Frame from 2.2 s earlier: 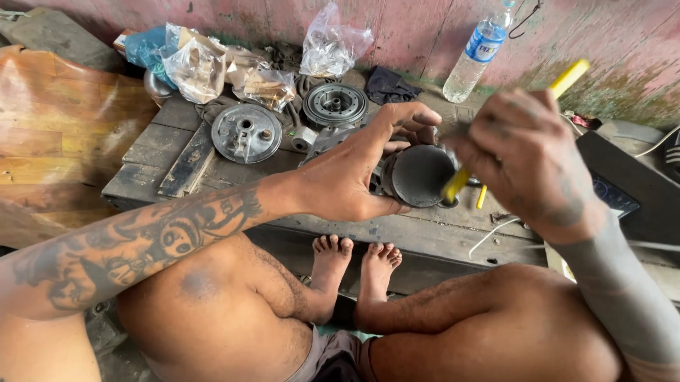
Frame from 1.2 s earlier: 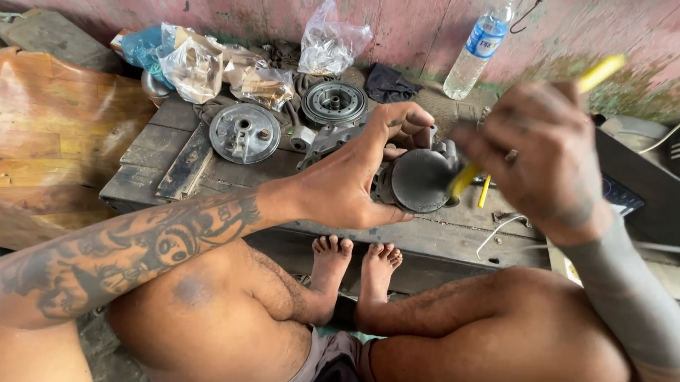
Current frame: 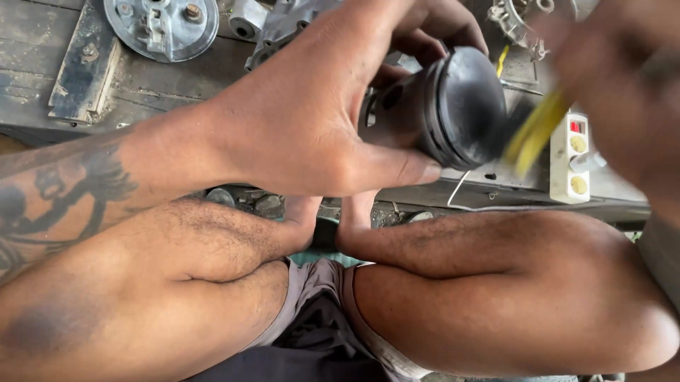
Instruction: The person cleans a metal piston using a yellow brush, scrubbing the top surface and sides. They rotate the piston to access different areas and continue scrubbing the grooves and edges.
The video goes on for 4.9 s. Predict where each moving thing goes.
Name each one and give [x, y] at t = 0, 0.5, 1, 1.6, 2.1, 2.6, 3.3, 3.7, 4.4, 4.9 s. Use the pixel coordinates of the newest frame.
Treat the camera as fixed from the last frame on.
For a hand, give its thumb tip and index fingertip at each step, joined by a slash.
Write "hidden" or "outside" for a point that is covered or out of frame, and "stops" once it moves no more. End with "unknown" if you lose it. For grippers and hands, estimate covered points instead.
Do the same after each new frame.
metal piston: [438, 109] [442, 118] [439, 120] [435, 140] [422, 143] [437, 78] outside outside outside outside
yellow brush: [584, 74] [600, 16] [550, 66] [608, 26] [574, 67] [613, 7] outside outside outside outside
left hand: [439, 164]/[475, 46] [426, 174]/[479, 28] [435, 177]/[479, 26] [430, 188]/[455, 44] [432, 190]/[441, 50] [436, 134]/[467, 2] outside [452, 31]/outside [477, 46]/outside [460, 59]/outside
right hand: [379, 289]/[338, 232] [316, 186]/[318, 165] [406, 15]/[503, 80] [466, 25]/[545, 35] [454, 64]/[530, 69] outside/[629, 11] [412, 92]/outside [462, 75]/outside outside [535, 7]/outside

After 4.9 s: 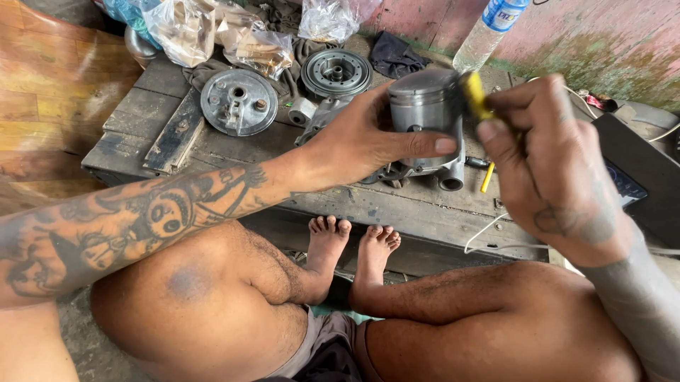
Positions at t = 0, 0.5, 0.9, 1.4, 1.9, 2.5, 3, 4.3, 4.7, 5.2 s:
metal piston: [425, 117] [419, 123] [416, 125] [419, 126] [419, 128] [428, 121] [423, 118] [432, 119] [441, 133] [435, 164]
yellow brush: [489, 119] [475, 135] [472, 143] [480, 138] [484, 134] [503, 113] [495, 121] [484, 171] [561, 109] [546, 151]
left hand: [443, 154]/[450, 101] [441, 159]/[429, 108] [439, 164]/[428, 108] [434, 166]/[445, 102] [423, 167]/[444, 102] [426, 146]/[451, 88] [418, 142]/[432, 92] [412, 131]/[428, 71] [432, 161]/[446, 88] [437, 202]/[445, 147]
right hand: [485, 133]/[492, 106] [477, 129]/[490, 108] [472, 137]/[481, 118] [484, 132]/[494, 114] [484, 134]/[492, 108] [499, 121]/[510, 104] [488, 127]/[498, 106] [475, 138]/[495, 124] [526, 111]/[530, 89] [524, 167]/[505, 154]

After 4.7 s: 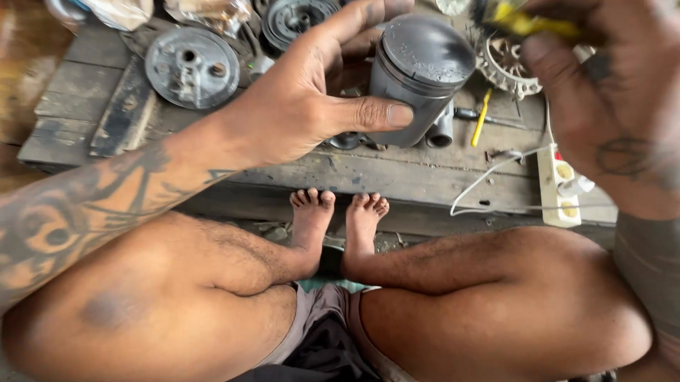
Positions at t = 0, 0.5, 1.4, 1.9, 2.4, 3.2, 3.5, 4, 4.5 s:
metal piston: [419, 81] [414, 122] [414, 127] [402, 148] [403, 160] [399, 149] [404, 146] [394, 139] [400, 146]
yellow brush: [574, 32] [550, 91] [550, 87] [552, 97] [547, 110] [558, 106] [590, 60] [577, 99] [553, 127]
left hand: [408, 119]/[423, 15] [419, 169]/[426, 98] [407, 182]/[440, 54] [403, 185]/[449, 70] [391, 194]/[450, 76] [396, 185]/[446, 75] [388, 177]/[454, 64] [398, 177]/[451, 58] [403, 189]/[446, 62]
right hand: [528, 40]/[533, 8] [524, 114]/[500, 99] [487, 116]/[475, 91] [473, 128]/[464, 109] [473, 143]/[462, 122] [470, 151]/[453, 134] [515, 70]/[518, 50] [477, 144]/[469, 117] [474, 147]/[463, 123]

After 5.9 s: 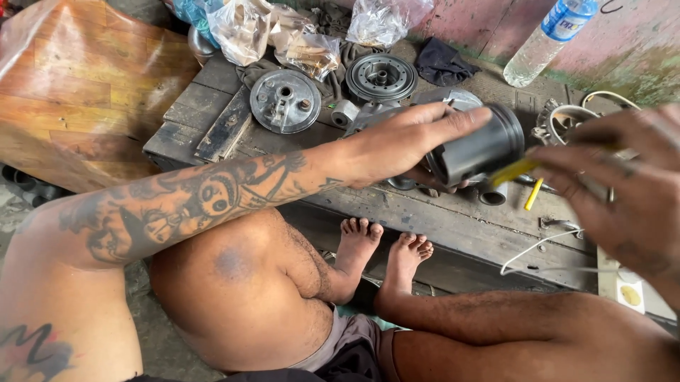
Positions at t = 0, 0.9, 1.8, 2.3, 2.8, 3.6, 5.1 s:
metal piston: [478, 145] [477, 164] [461, 144] [472, 140] [465, 144] [463, 135] [450, 141]
yellow brush: [595, 149] [615, 167] [644, 143] [610, 144] [600, 151] [586, 160] [627, 128]
left hand: [476, 110]/[470, 145] [489, 139]/[459, 113] [476, 104]/[487, 130] [479, 99]/[504, 133] [482, 101]/[495, 141] [461, 92]/[482, 91] [468, 94]/[486, 110]
right hand: [547, 162]/[547, 141] [529, 184]/[521, 162] [531, 162]/[539, 145] [539, 155]/[545, 134] [527, 158]/[538, 133] [517, 176]/[515, 152] [515, 151]/[513, 132]

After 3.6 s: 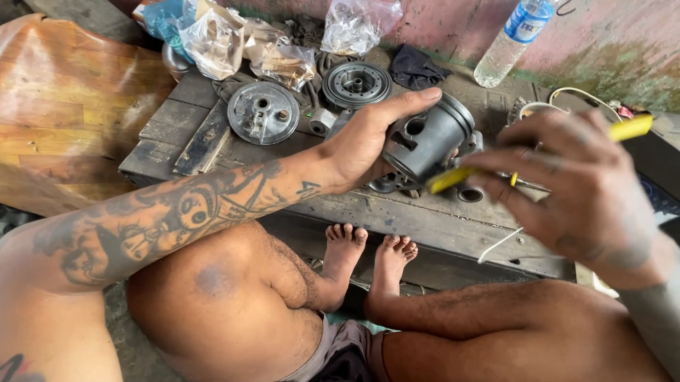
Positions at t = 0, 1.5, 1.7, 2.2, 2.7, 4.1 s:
metal piston: [428, 137] [414, 143] [415, 151] [424, 151] [424, 140] [445, 142]
yellow brush: [540, 155] [571, 124] [567, 119] [530, 149] [535, 148] [544, 164]
left hand: [421, 97]/[444, 94] [427, 99]/[447, 112] [430, 98]/[446, 132] [440, 110]/[458, 127] [431, 97]/[457, 92] [464, 106]/[466, 137]
right hand: [480, 173]/[477, 151] [475, 150]/[471, 132] [475, 147]/[474, 126] [469, 174]/[462, 153] [474, 168]/[471, 144] [512, 148]/[509, 131]

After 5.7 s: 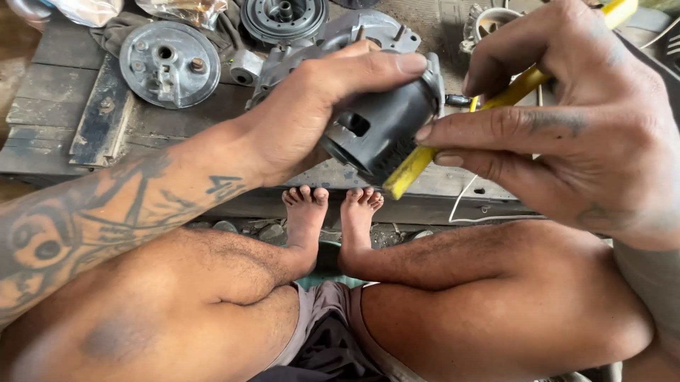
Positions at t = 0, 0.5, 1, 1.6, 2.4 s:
metal piston: [382, 122] [375, 117] [378, 99] [384, 101] [372, 116]
yellow brush: [510, 98] [518, 89] [559, 54] [535, 71] [498, 103]
left hand: [417, 57]/[395, 96] [406, 49]/[417, 92] [384, 35]/[417, 69] [382, 35]/[412, 37] [388, 35]/[420, 56]
right hand: [453, 126]/[438, 108] [456, 129]/[443, 101] [465, 118]/[460, 90] [460, 126]/[443, 100] [447, 150]/[429, 128]

